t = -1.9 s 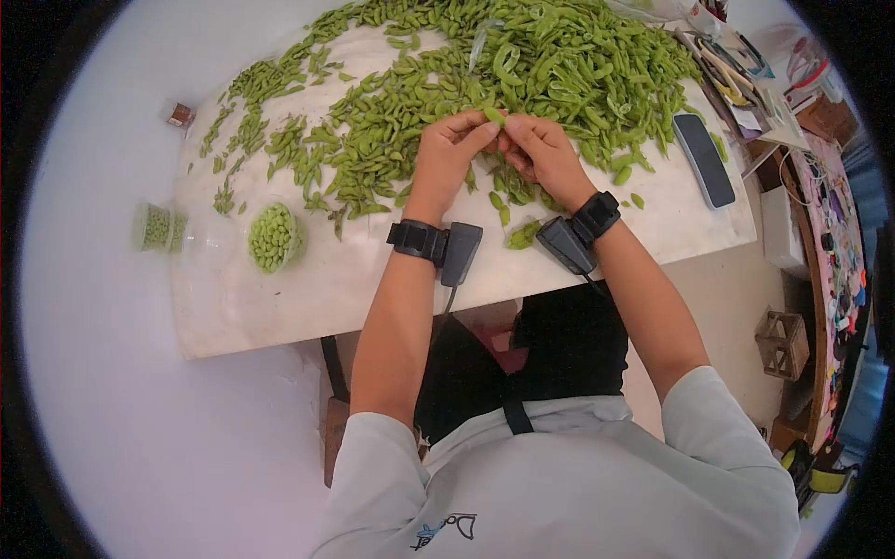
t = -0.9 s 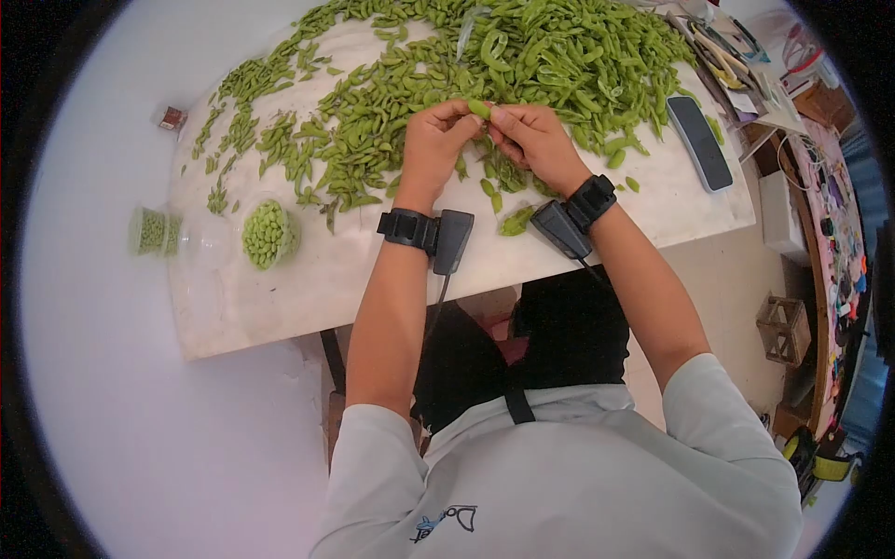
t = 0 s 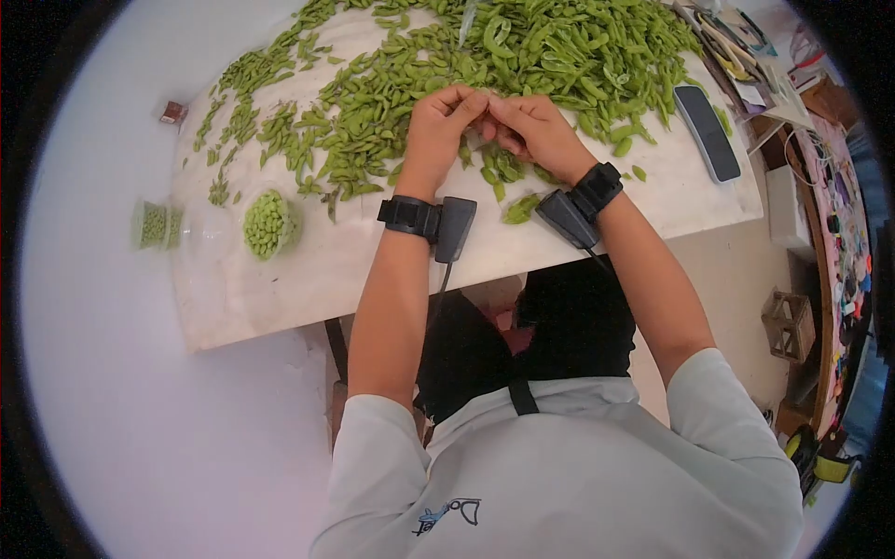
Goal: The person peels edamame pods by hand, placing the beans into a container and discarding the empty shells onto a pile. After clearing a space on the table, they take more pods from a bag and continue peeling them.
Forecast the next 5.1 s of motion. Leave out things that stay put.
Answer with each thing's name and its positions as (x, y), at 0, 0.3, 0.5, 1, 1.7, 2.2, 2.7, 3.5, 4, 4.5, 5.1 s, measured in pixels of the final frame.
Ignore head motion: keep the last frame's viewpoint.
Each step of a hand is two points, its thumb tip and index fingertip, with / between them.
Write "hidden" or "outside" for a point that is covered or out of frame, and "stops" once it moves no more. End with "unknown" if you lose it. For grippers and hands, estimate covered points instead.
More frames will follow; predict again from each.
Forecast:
green edamame pod: (484, 109) (497, 103) (500, 104) (499, 110) (487, 104) (487, 105) (484, 102) (489, 121) (486, 108) (488, 101) (494, 82)
left hand: (480, 96)/(488, 106) (486, 98)/(490, 96) (492, 104)/(489, 88) (493, 108)/(488, 97) (373, 107)/(374, 101) (245, 240)/(238, 237) (462, 104)/(458, 94) (482, 119)/(487, 105) (442, 99)/(445, 98) (236, 247)/(233, 245) (231, 253)/(237, 234)
right hand: (492, 100)/(491, 140) (504, 94)/(500, 138) (504, 94)/(506, 135) (501, 98)/(515, 131) (500, 95)/(526, 133) (496, 97)/(524, 136) (497, 99)/(517, 137) (490, 107)/(514, 145) (495, 99)/(518, 141) (497, 91)/(509, 131) (502, 87)/(496, 110)

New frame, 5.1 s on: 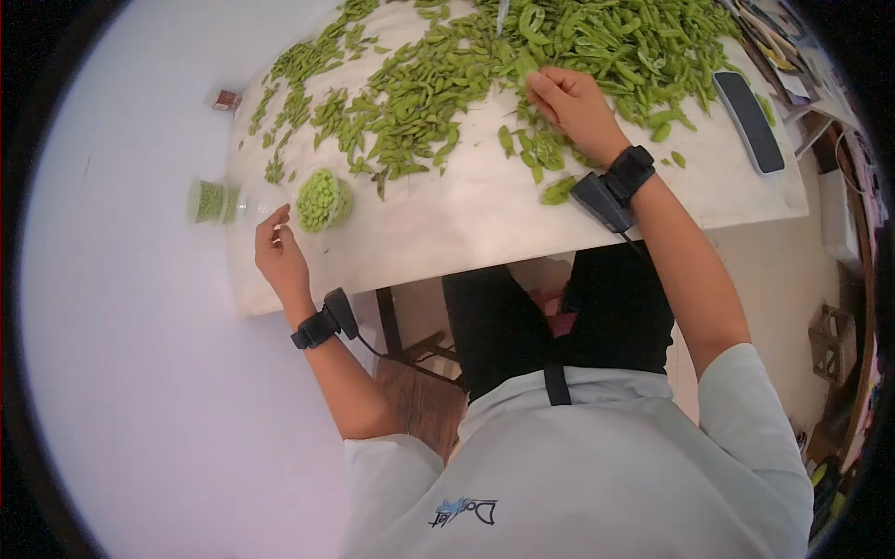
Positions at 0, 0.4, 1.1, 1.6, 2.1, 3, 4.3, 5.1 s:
green edamame pod: hidden hidden hidden hidden (428, 49) (531, 70) stops
left hand: (283, 225)/(289, 208) (401, 119)/(407, 109) (411, 64)/(415, 54) (415, 62)/(420, 57) (427, 51)/(425, 46) (524, 74)/(525, 73) (520, 84)/(523, 70) (522, 81)/(526, 68)

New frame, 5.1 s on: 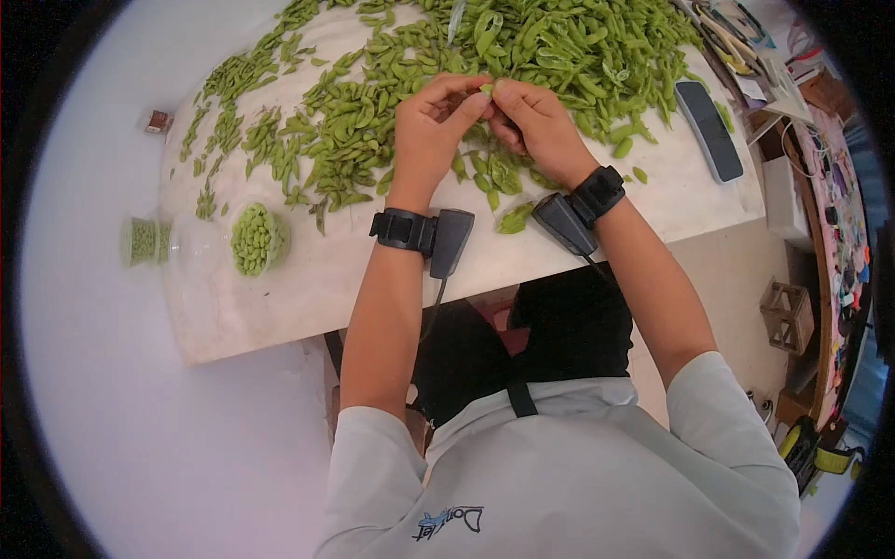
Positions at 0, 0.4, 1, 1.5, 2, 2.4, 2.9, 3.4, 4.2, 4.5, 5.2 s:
green edamame pod: (487, 91) (486, 93) (482, 96) (487, 93) (495, 96) (497, 102) (495, 108) (495, 112) (486, 122) stops
left hand: (482, 98)/(486, 84) (482, 102)/(488, 84) (478, 105)/(485, 86) (483, 97)/(489, 84) (485, 99)/(490, 86) (487, 103)/(490, 89) (487, 110)/(486, 97) (488, 113)/(485, 100) stops
right hand: (498, 85)/(486, 119) (499, 88)/(482, 121) (492, 92)/(486, 122) (499, 88)/(496, 128) (506, 85)/(518, 135) (507, 79)/(518, 126) (497, 85)/(510, 129) (495, 86)/(502, 129) (479, 105)/(490, 135) (481, 107)/(492, 135) (486, 109)/(497, 138)

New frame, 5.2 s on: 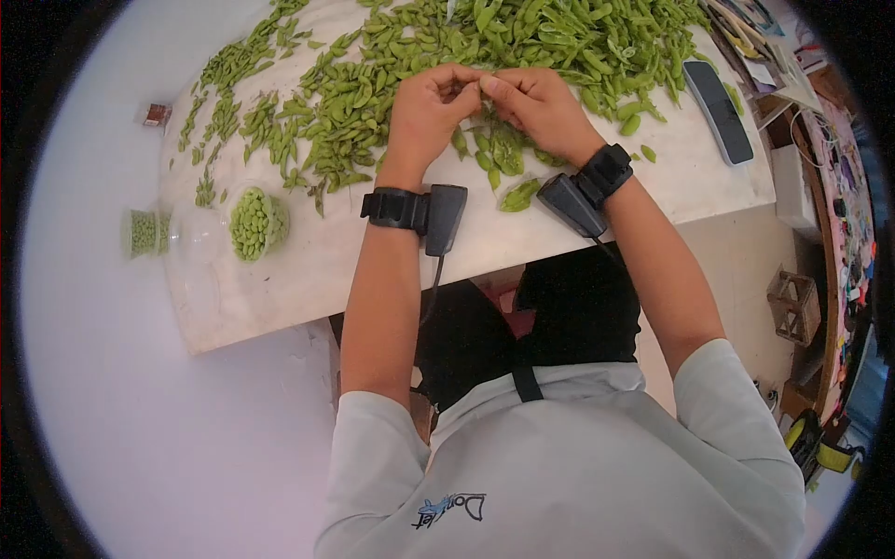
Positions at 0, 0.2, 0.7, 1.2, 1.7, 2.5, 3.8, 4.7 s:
green edamame pod: (485, 96) (485, 95) (484, 78) (491, 79) (490, 84) (493, 76) (492, 81) hidden
left hand: (477, 86)/(484, 79) (478, 85)/(486, 80) (476, 78)/(483, 71) (485, 83)/(484, 68) (484, 81)/(486, 73) (485, 77)/(487, 68) (490, 86)/(484, 68) (241, 221)/(228, 199)
right hand: (486, 84)/(498, 113) (486, 83)/(496, 112) (491, 72)/(503, 105) (495, 65)/(493, 97) (492, 70)/(480, 92) (507, 56)/(515, 96) (499, 63)/(506, 102) (515, 48)/(506, 77)

